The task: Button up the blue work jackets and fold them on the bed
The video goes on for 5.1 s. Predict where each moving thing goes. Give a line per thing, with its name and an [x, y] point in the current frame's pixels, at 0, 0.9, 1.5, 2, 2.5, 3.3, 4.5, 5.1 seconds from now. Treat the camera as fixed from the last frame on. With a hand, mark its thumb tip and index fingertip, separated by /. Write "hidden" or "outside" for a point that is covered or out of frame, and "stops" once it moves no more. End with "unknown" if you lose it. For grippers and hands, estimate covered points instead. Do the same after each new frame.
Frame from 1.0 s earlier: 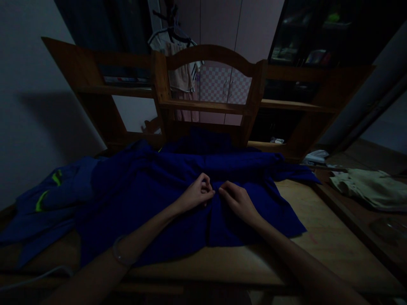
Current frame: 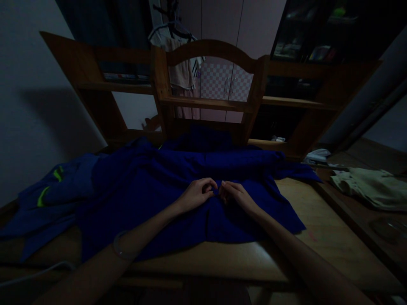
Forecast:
right hand: [223, 182]/[221, 193] [221, 185]/[221, 193] [217, 196]/[219, 195] [218, 194]/[220, 196] [218, 192]/[216, 189] [221, 189]/[217, 187] [219, 191]/[218, 189] [220, 187]/[220, 189]

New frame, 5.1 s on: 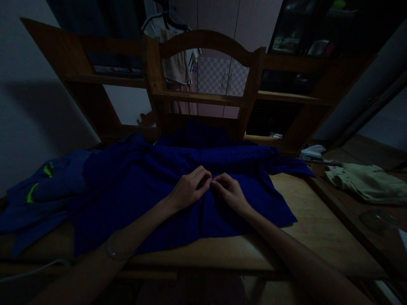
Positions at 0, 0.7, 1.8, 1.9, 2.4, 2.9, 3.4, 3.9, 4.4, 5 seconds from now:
left hand: [210, 182]/[211, 179] [213, 193]/[212, 187] stops
right hand: [214, 182]/[214, 183] [213, 186]/[212, 186] [225, 181]/[218, 176] [219, 186]/[213, 177] [215, 190]/[212, 191] [212, 190]/[213, 195] [213, 188]/[211, 188] [217, 190]/[214, 191] [212, 187]/[213, 191] [218, 187]/[212, 182]

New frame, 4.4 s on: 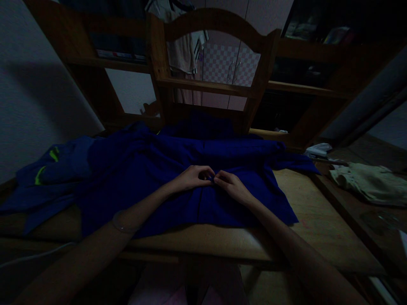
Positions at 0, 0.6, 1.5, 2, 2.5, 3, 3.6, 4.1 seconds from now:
left hand: [213, 183]/[215, 177] [213, 185]/[216, 174] [213, 184]/[213, 160] [213, 184]/[213, 160] [214, 185]/[218, 176] [213, 185]/[216, 180] stops
right hand: [215, 179]/[216, 183] [221, 179]/[216, 174] [219, 181]/[218, 183] [216, 178]/[215, 178] [217, 179]/[215, 183] [216, 179]/[217, 181] stops

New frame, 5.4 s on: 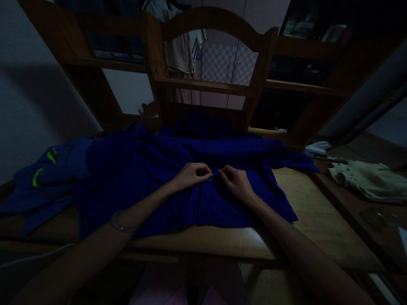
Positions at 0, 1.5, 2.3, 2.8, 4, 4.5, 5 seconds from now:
dark blue work jacket: [194, 169] [191, 182] [190, 182] [191, 181] [189, 182] stops
left hand: [212, 175]/[212, 175] [188, 222]/[197, 218] [197, 227]/[200, 220] [201, 216]/[206, 213] [196, 230]/[200, 228] [190, 224]/[195, 223] [205, 227]/[207, 224]
right hand: [221, 172]/[222, 177] [205, 242]/[198, 235] [203, 243]/[199, 234] [222, 220]/[223, 212] [234, 217]/[229, 215] [228, 228]/[219, 227] [236, 223]/[231, 222]

